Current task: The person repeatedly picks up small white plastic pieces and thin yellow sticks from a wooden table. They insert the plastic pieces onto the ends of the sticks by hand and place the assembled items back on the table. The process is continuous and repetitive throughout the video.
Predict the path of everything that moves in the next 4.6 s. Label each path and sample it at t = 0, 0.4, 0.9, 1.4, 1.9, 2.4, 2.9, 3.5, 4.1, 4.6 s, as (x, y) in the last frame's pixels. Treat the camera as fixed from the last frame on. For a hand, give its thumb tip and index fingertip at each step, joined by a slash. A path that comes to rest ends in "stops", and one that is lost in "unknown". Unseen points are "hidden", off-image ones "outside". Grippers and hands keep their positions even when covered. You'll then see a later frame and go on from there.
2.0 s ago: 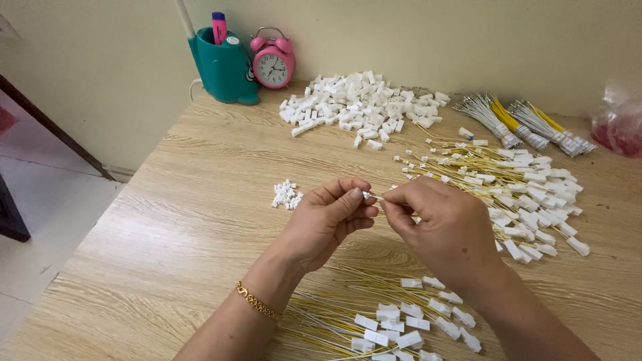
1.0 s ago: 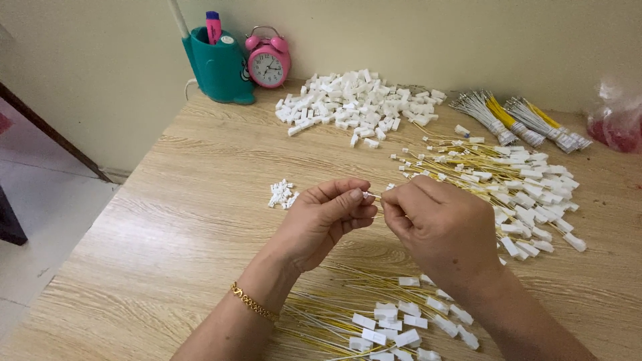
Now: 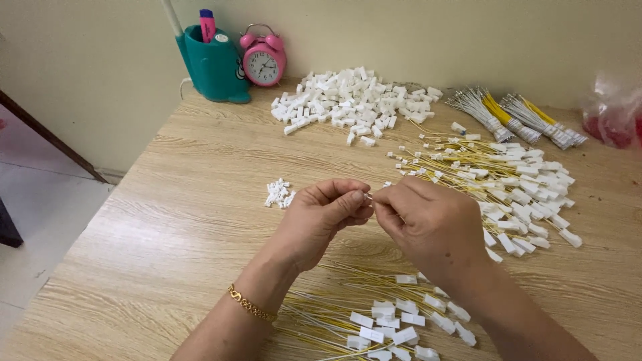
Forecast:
left hand: (359, 195)/(365, 188) (356, 190)/(362, 186) (349, 189)/(353, 185) (353, 194)/(358, 188) (354, 195)/(360, 189) (356, 195)/(361, 189) (354, 196)/(361, 193) (355, 197)/(361, 193) (355, 193)/(361, 188) (344, 185)/(350, 173)
right hand: (384, 194)/(380, 208) (374, 198)/(361, 189) (374, 212)/(373, 203) (379, 197)/(383, 204) (387, 185)/(387, 208) (377, 186)/(382, 205) (382, 185)/(382, 206) (380, 187)/(381, 205) (367, 195)/(373, 196) (389, 202)/(394, 191)

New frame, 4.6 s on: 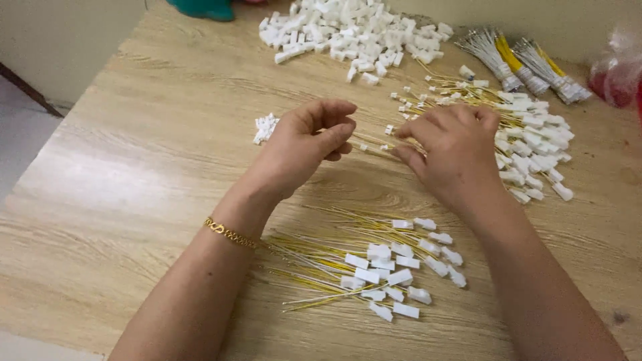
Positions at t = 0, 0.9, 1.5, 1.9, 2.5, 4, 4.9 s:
yellow and white wire pair with white plug: (383, 142) (414, 155) hidden hidden hidden hidden hidden
yellow and white wire pair with white plug: hidden (379, 210) (418, 173) (415, 167) (362, 157) (394, 162) (433, 159)
left hand: (349, 125)/(355, 112) (362, 149)/(368, 136) (421, 183)/(412, 183) (372, 165)/(369, 176) (361, 175)/(359, 173) (280, 124)/(278, 121) (372, 137)/(390, 138)
right hand: (394, 148)/(402, 135) (428, 229)/(431, 228) (447, 191)/(440, 175) (476, 181)/(472, 170) (370, 159)/(355, 159) (373, 170)/(369, 179) (406, 158)/(405, 172)

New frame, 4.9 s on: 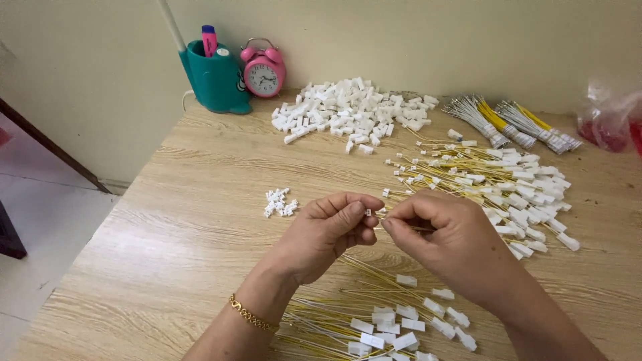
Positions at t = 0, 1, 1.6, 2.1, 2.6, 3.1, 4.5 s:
yellow and white wire pair with white plug: (411, 226) (405, 223) (390, 217) (388, 221) (386, 219) (401, 219) (391, 217)
small white plastic connector: (368, 213) (373, 212) (374, 215) (377, 220) (380, 218) (376, 218) (375, 213)
left hand: (361, 208)/(377, 206) (363, 210)/(378, 207) (365, 212)/(378, 211) (369, 216)/(383, 217) (374, 213)/(383, 212) (369, 210)/(378, 214) (367, 213)/(369, 199)
right hand: (388, 226)/(389, 238) (395, 225)/(396, 232) (411, 227)/(405, 240) (426, 236)/(414, 250) (392, 221)/(393, 230) (387, 233)/(393, 233) (401, 221)/(405, 225)

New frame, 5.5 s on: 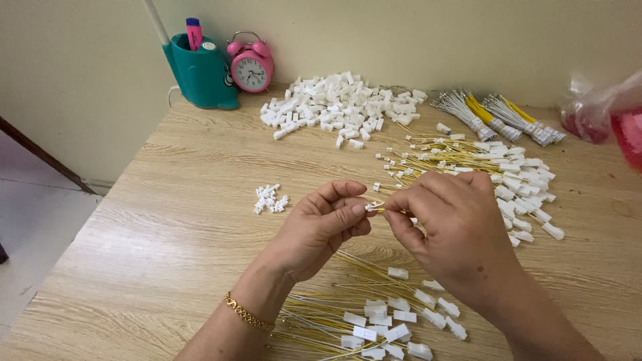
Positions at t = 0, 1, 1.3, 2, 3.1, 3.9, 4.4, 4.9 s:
yellow and white wire pair with white plug: (381, 209) (379, 216) (376, 213) (361, 210) hidden hidden hidden hidden
yellow and white wire pair with white plug: hidden hidden hidden (364, 261) (391, 217) (364, 200) (374, 218) (373, 223)
left hand: (359, 208)/(364, 192) (365, 215)/(366, 197) (362, 215)/(364, 197) (342, 204)/(339, 192) (338, 212)/(340, 224) (308, 201)/(312, 182) (291, 207)/(281, 188) (291, 199)/(286, 198)
right hand: (391, 207)/(394, 215) (393, 204)/(397, 225) (386, 203)/(387, 221) (395, 279)/(397, 273) (456, 231)/(463, 226) (365, 199)/(362, 205) (360, 221)/(362, 235) (360, 224)/(360, 239)

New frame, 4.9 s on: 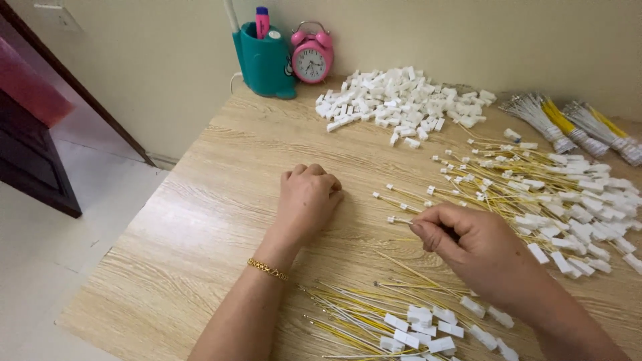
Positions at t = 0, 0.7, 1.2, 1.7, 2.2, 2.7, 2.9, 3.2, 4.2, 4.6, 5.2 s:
yellow and white wire pair with white plug: (431, 228) (466, 223) (466, 218) (448, 214) (443, 212) (443, 213) (441, 213) (437, 214) (435, 212) stops
small white plastic connector: hidden (406, 195) (413, 201) (416, 207) (419, 208) (421, 210) (422, 210) (423, 213) (415, 205) stops
left hand: (342, 192)/(337, 191) (402, 198)/(407, 191) (403, 199)/(418, 197) (408, 204)/(423, 202) (410, 204)/(423, 203) (412, 207)/(422, 203) (414, 207)/(423, 204) (418, 211)/(426, 210) (407, 202)/(417, 199) stops
right hand: (418, 228)/(415, 243) (440, 222)/(437, 224) (451, 219)/(447, 222) (456, 218)/(451, 225) (458, 217)/(452, 225) (455, 216)/(450, 223) (450, 218)/(446, 226) (449, 217)/(442, 220) (437, 227)/(446, 222) (444, 213)/(454, 222) (451, 215)/(452, 229)

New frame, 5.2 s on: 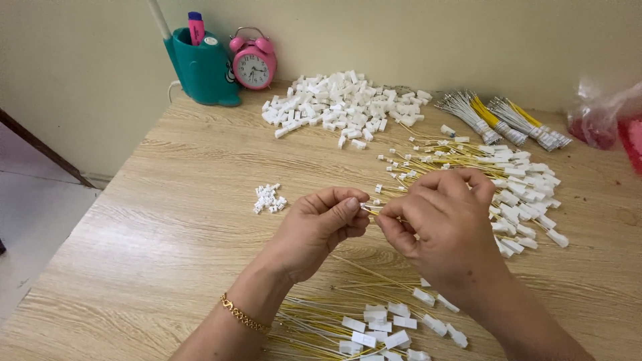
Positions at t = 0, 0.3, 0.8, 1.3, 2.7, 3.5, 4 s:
yellow and white wire pair with white plug: (374, 210) (375, 211) (373, 213) (388, 210) (368, 210) hidden hidden
yellow and white wire pair with white plug: hidden hidden hidden hidden (405, 240) (368, 201) (347, 201)
left hand: (355, 205)/(364, 199) (356, 206)/(364, 202) (358, 207)/(367, 205) (362, 206)/(367, 203) (376, 240)/(376, 249) (329, 201)/(332, 209) (338, 203)/(340, 200)
right hand: (391, 212)/(392, 226) (380, 212)/(389, 219) (388, 206)/(390, 229) (383, 227)/(382, 196) (433, 254)/(440, 246) (399, 209)/(393, 206) (352, 199)/(352, 208)

